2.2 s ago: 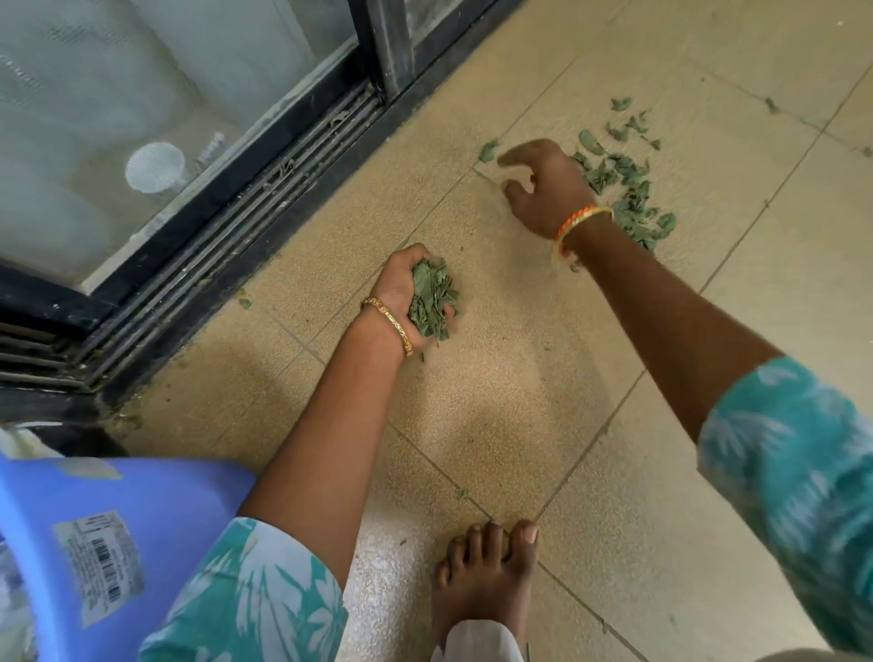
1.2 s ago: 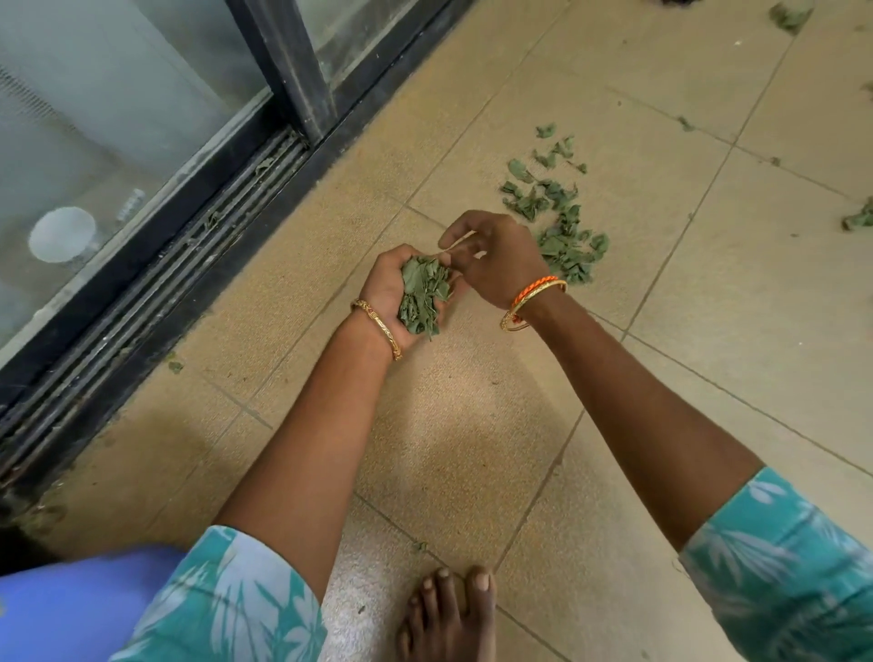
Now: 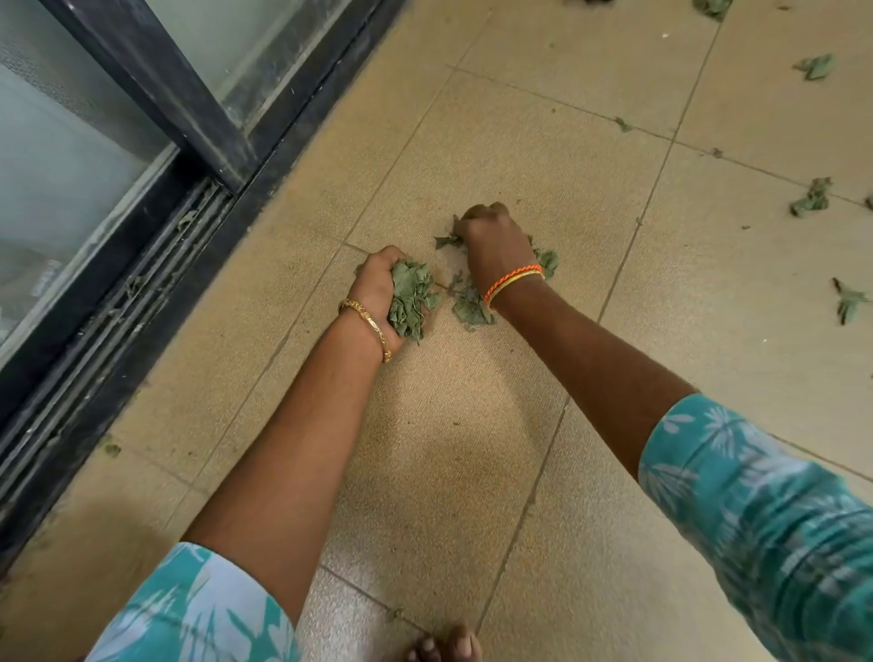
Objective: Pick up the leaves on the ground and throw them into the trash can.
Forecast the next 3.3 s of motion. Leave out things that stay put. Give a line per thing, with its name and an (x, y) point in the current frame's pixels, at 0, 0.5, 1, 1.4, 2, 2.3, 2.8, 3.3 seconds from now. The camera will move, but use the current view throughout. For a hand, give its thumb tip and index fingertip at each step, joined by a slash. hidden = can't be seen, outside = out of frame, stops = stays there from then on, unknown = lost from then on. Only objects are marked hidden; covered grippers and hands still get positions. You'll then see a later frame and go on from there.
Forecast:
large bunch of green leaves: (412, 298) (391, 326) (377, 372) (361, 392) (352, 393) (375, 389) (402, 394) (433, 391)
left hand: (411, 263)/(411, 275) (396, 273)/(425, 293) (382, 329)/(398, 349) (360, 349)/(369, 369) (408, 652)/(422, 639) (370, 357)/(398, 372) (401, 358)/(432, 371) (433, 361)/(464, 364)
right hand: (485, 228)/(463, 220) (424, 287)/(401, 273) (479, 258)/(466, 241) (427, 299)/(395, 265) (497, 335)/(479, 332) (502, 298)/(527, 250) (502, 337)/(501, 313) (485, 366)/(477, 356)

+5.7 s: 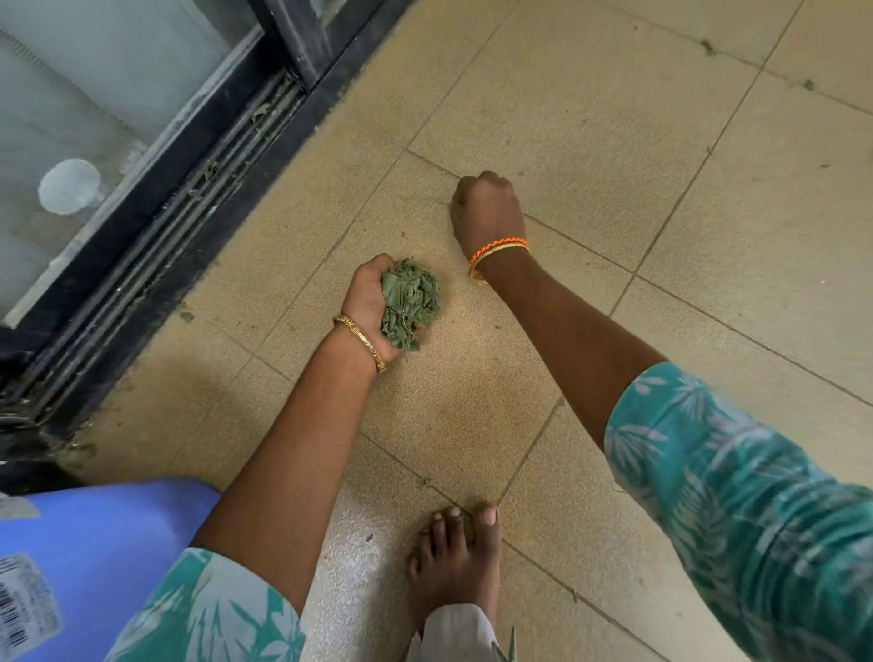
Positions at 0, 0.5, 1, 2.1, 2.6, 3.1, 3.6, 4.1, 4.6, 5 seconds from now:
large bunch of green leaves: hidden hidden (395, 297) outside outside outside outside outside hidden hidden
right hand: (467, 199)/(467, 199) (457, 198)/(458, 191) (457, 216)/(457, 202) unknown

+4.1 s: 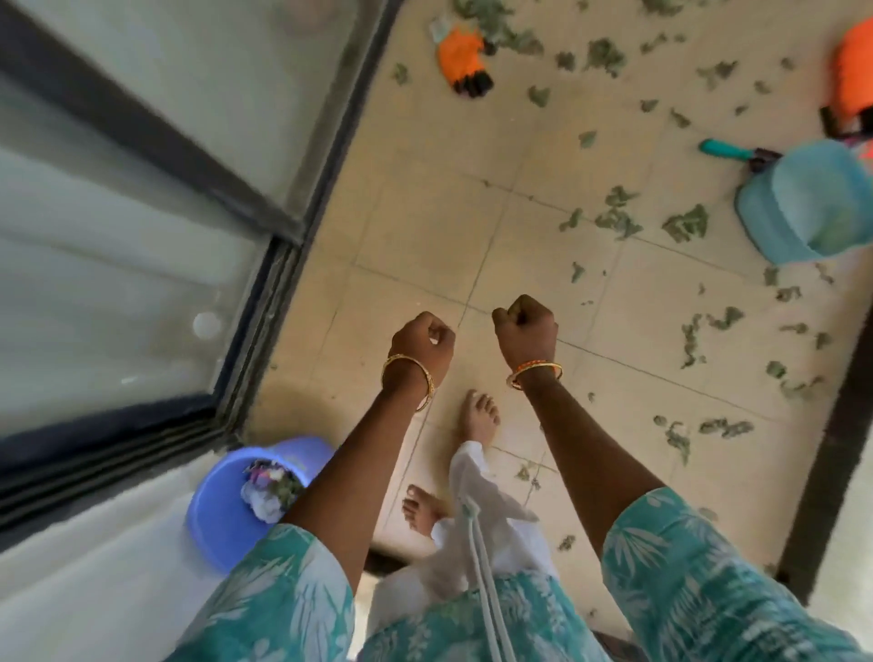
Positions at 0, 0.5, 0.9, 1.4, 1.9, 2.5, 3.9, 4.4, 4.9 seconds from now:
small bunch of green leaves: hidden hidden hidden hidden hidden (604, 371) (552, 449) (567, 445) (572, 434)
left hand: (443, 329)/(446, 333) (573, 331)/(574, 333) (596, 355)/(594, 358) (605, 385)/(603, 389) (613, 410)/(595, 419) (616, 375)/(607, 382) (561, 464)/(549, 462) (574, 458)/(573, 454) (582, 446)/(576, 445)
right hand: (500, 319)/(513, 326) (641, 376)/(640, 365) (609, 438)/(617, 426) (556, 433)/(575, 423) (600, 415)/(608, 412) (567, 397)/(579, 392) (522, 462)/(528, 462) (559, 478)/(572, 479) (552, 465)/(556, 463)

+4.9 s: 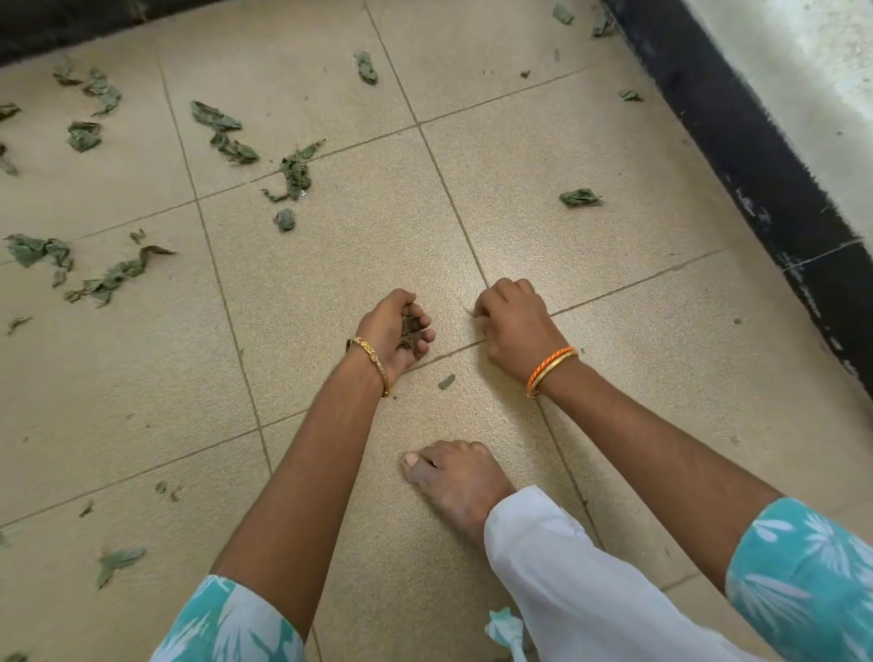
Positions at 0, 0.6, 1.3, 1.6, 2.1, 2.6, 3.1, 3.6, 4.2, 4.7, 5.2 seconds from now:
small bunch of green leaves: (411, 330) (422, 326) (435, 321) (474, 281) (505, 225) (531, 177) (516, 147) (509, 93) (504, 51) (459, 50) (444, 63)
left hand: (415, 299)/(421, 313) (370, 315)/(378, 326) (436, 280)/(456, 311) (490, 250)/(480, 272) (512, 214)/(502, 213) (532, 166)/(543, 162) (530, 128)/(513, 126) (507, 73)/(504, 68) (510, 38)/(505, 32) (477, 20)/(457, 18) (449, 36)/(444, 39)
right hand: (486, 316)/(478, 312) (440, 375)/(434, 364) (450, 312)/(448, 307) (564, 220)/(559, 206) (587, 201)/(572, 192) (553, 142)/(551, 149) (633, 119)/(619, 109) (565, 67)/(565, 55) outside (599, 36)/(583, 34) (493, 23)/(474, 15)

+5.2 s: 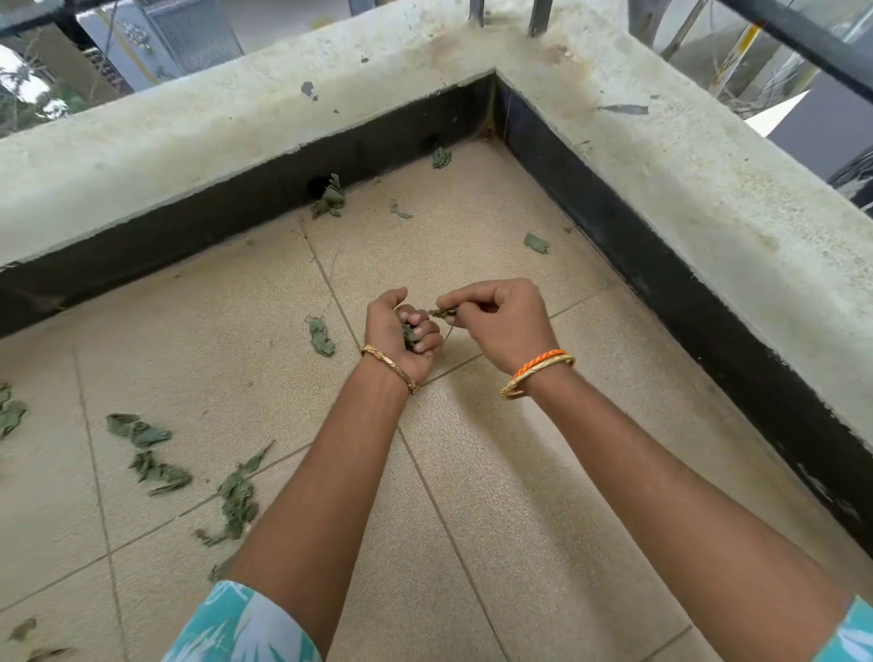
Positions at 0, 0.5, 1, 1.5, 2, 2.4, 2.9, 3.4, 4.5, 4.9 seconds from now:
small bunch of green leaves: (409, 333) (393, 349) (376, 364) (425, 364) (438, 364) (476, 367) (438, 351) (423, 354) hidden hidden
left hand: (411, 296)/(406, 316) (414, 324)/(413, 330) (393, 321)/(366, 344) (430, 327)/(446, 347) (449, 325)/(468, 341) (481, 328)/(503, 354) (456, 316)/(441, 330) (440, 327)/(423, 340) (448, 290)/(449, 301) (418, 260)/(413, 266)
right hand: (462, 308)/(437, 304) (410, 335)/(403, 304) (463, 344)/(454, 318) (520, 352)/(500, 351) (524, 380)/(516, 380) (494, 343)/(485, 321) (520, 260)/(537, 222) (551, 315)/(535, 313) (457, 288)/(447, 266) (424, 244)/(411, 242)

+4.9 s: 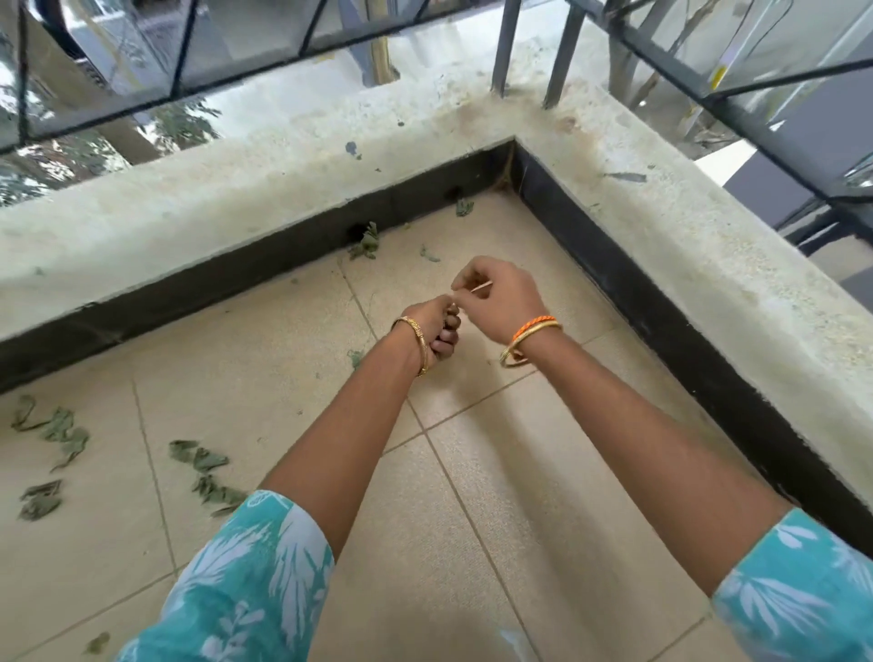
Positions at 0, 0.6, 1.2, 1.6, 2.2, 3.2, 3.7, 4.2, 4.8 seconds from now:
small bunch of green leaves: hidden hidden (355, 310) (370, 318) (320, 316) (331, 350) (292, 383) (262, 401) (148, 583)
left hand: (454, 304)/(452, 311) (397, 278)/(389, 284) (356, 289)/(371, 293) (360, 285)/(382, 302) (319, 305)/(320, 310) (330, 311)/(347, 326) (300, 350)/(284, 367) (264, 360)/(268, 362) (135, 530)/(110, 574)
right hand: (465, 294)/(454, 292) (448, 245)/(456, 214) (434, 273)/(420, 269) (385, 282)/(383, 267) (345, 250)/(394, 231) (339, 331)/(313, 298) (368, 389)/(344, 371) (300, 370)/(283, 328) (202, 482)/(175, 452)

